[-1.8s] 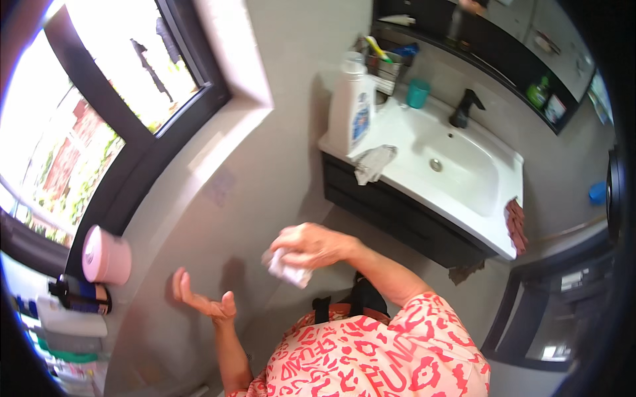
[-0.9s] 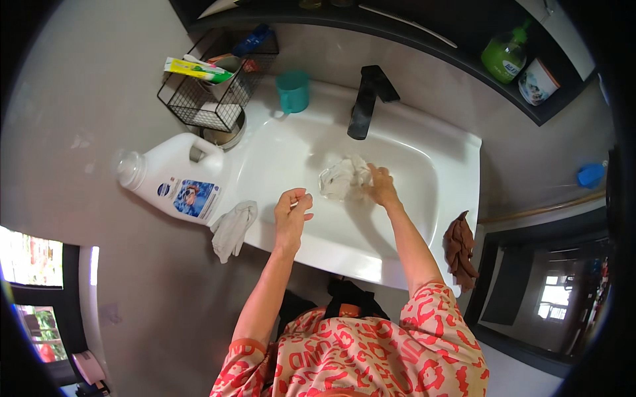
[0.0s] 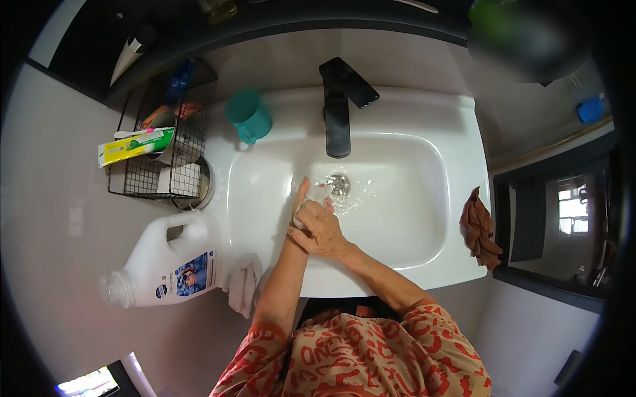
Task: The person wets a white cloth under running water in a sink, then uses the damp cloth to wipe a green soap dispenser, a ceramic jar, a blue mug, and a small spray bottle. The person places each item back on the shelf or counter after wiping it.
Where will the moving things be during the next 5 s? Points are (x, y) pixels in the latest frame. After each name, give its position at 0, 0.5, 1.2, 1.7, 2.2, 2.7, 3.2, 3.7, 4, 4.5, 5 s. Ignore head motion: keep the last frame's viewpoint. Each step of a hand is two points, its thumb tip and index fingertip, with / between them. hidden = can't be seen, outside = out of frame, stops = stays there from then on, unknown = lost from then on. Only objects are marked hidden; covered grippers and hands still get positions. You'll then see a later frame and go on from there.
white cloth: (314, 199) (341, 186) (315, 202) (315, 213) (324, 203) (305, 209) (324, 216) (332, 194) (320, 188) (305, 201) (313, 210)
left hand: (306, 181)/(324, 186) (305, 186)/(311, 190) (315, 188)/(327, 188) (315, 197)/(325, 203) (301, 195)/(315, 198) (294, 192)/(310, 195) (317, 191)/(330, 196) (289, 192)/(295, 192) (296, 193)/(302, 200) (306, 192)/(319, 194) (301, 199)/(318, 195)
right hand: (295, 230)/(301, 222) (366, 171)/(372, 171) (300, 219)/(300, 200) (302, 213)/(307, 210) (329, 182)/(336, 180) (307, 216)/(304, 207) (305, 190)/(316, 197) (371, 177)/(378, 171) (345, 181)/(350, 178) (300, 212)/(303, 209) (318, 196)/(325, 199)

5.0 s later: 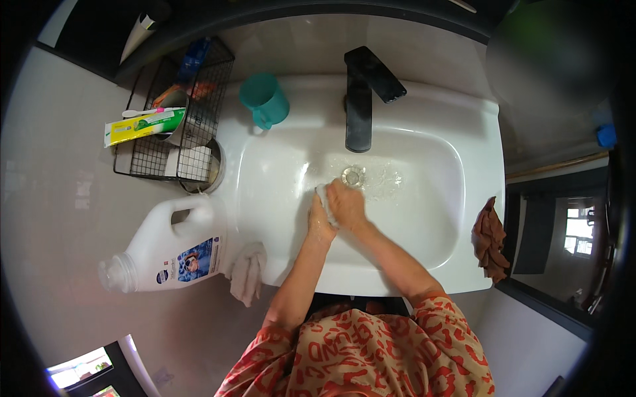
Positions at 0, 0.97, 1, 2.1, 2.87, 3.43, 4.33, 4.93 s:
white cloth: (325, 201) (335, 200) (333, 200) (333, 203) (356, 210) (372, 216) (378, 233) (383, 226)
left hand: (313, 189)/(331, 186) (331, 184)/(341, 183) (331, 185)/(341, 183) (322, 194)/(333, 196) (350, 194)/(360, 191) (388, 223)/(385, 222) (381, 236)/(371, 249) (397, 239)/(383, 237)
right hand: (332, 187)/(338, 192) (324, 182)/(330, 184) (325, 182)/(331, 185) (312, 233)/(314, 230) (350, 195)/(343, 189) (355, 179)/(356, 194) (404, 244)/(373, 218) (392, 209)/(399, 214)

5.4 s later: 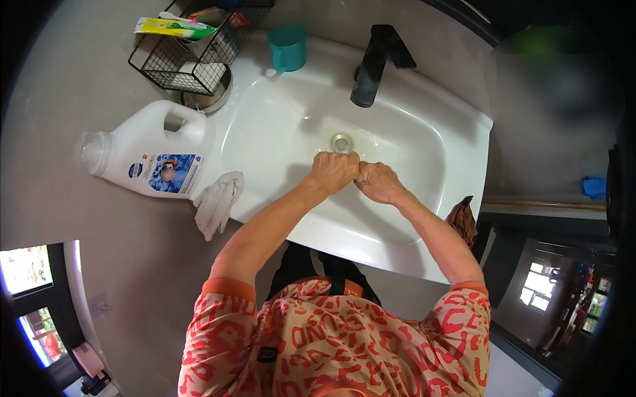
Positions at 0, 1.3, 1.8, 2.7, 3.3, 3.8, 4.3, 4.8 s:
white cloth: (358, 177) (365, 175) (354, 183) (354, 185) (354, 180) (336, 166) (373, 181) (388, 199)
left hand: (345, 168)/(342, 169) (364, 180)/(356, 172) (346, 172)/(343, 170) (364, 201)/(362, 191) (363, 188)/(349, 172) (298, 119)/(323, 123) (347, 151)/(349, 141) (412, 135)/(406, 134)
right hand: (360, 181)/(361, 179) (381, 163)/(385, 166) (357, 189)/(359, 186) (359, 191)/(365, 185) (367, 181)/(369, 171) (381, 192)/(391, 181) (423, 189)/(409, 172) (392, 206)/(378, 186)

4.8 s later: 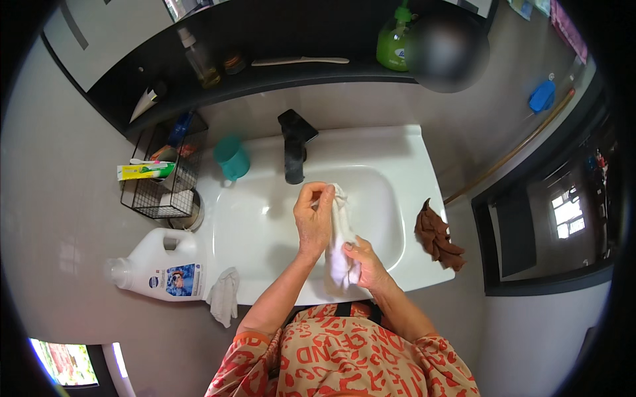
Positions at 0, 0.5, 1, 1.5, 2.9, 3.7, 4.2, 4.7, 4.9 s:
white cloth: (341, 241) (439, 201) (472, 212) (467, 193) (340, 248) (349, 249) (356, 261) (337, 247) (345, 261)
green soap dispenser: (396, 45) (396, 45) (391, 39) (395, 105) (333, 271) (318, 259) (314, 261) (332, 282) (315, 273)
left hand: (331, 187)/(330, 188) (412, 189)/(395, 151) (410, 62)/(369, 35) (420, 128)/(367, 95) (359, 295)/(325, 246) (338, 289)/(314, 235) (341, 288)/(304, 235) (353, 303)/(317, 249) (347, 294)/(308, 247)
right hand: (349, 245)/(335, 235) (467, 194)/(444, 177) (502, 208)/(482, 187) (498, 195)/(473, 171) (333, 262)/(321, 250) (345, 259)/(337, 238) (337, 286)/(332, 257) (339, 260)/(323, 257) (338, 281)/(332, 268)

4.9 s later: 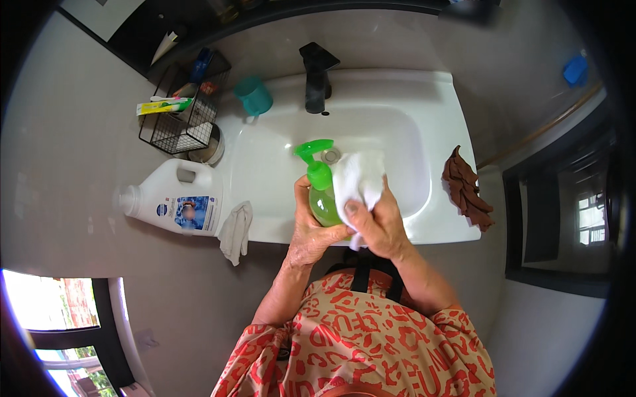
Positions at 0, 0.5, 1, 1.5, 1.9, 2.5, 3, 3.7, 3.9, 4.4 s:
white cloth: (359, 186) (370, 183) (363, 199) (353, 192) (335, 172) (356, 187) (355, 219) (429, 156) (467, 147) (510, 168)
green soap dispenser: (325, 198) (348, 215) (322, 188) (323, 199) (331, 210) (328, 205) (326, 186) (391, 185) (445, 194) (487, 213)
left hand: (359, 227)/(321, 173) (366, 245)/(341, 188) (332, 206)/(308, 166) (346, 220)/(321, 173) (343, 224)/(324, 176) (348, 230)/(323, 169) (335, 199)/(307, 157) (402, 198)/(378, 154) (455, 204)/(425, 154) (498, 220)/(461, 168)
right hand: (349, 208)/(344, 193) (364, 194)/(349, 181) (354, 198)/(341, 191) (343, 209)/(339, 182) (327, 176)/(316, 181) (350, 195)/(339, 179) (370, 182)/(344, 186) (421, 178)/(417, 159) (464, 166)/(452, 159) (509, 179)/(494, 174)

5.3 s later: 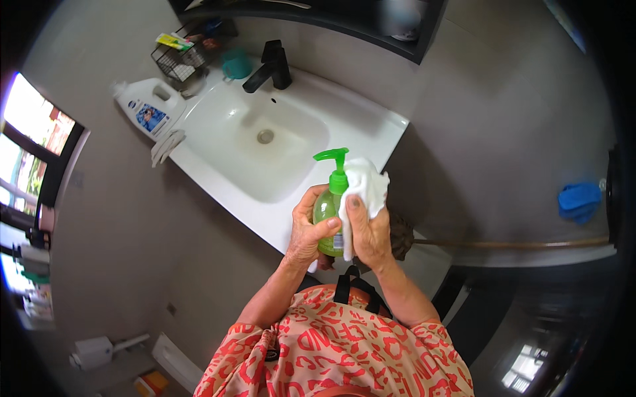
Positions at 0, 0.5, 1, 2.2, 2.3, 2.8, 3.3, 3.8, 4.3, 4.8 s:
white cloth: (364, 192) (357, 191) (332, 196) (319, 197) (320, 185) (318, 172) (316, 195) (324, 182) (319, 144) (333, 180)
green soap dispenser: (331, 213) (332, 227) (294, 201) (284, 195) (292, 199) (287, 189) (279, 176) (279, 159) (291, 177) (301, 117)
left hand: (337, 219)/(335, 188) (339, 233)/(328, 198) (305, 218)/(284, 180) (289, 206)/(294, 174) (299, 209)/(296, 174) (287, 194)/(275, 169) (279, 185)/(251, 164) (293, 170)/(259, 147) (321, 195)/(282, 149) (323, 134)/(287, 94)
right hand: (349, 200)/(356, 179) (345, 194)/(340, 183) (323, 211)/(318, 178) (307, 222)/(309, 192) (309, 205)/(310, 176) (310, 169)/(298, 162) (320, 180)/(300, 174) (307, 188)/(303, 176) (314, 167)/(314, 139) (348, 154)/(326, 161)

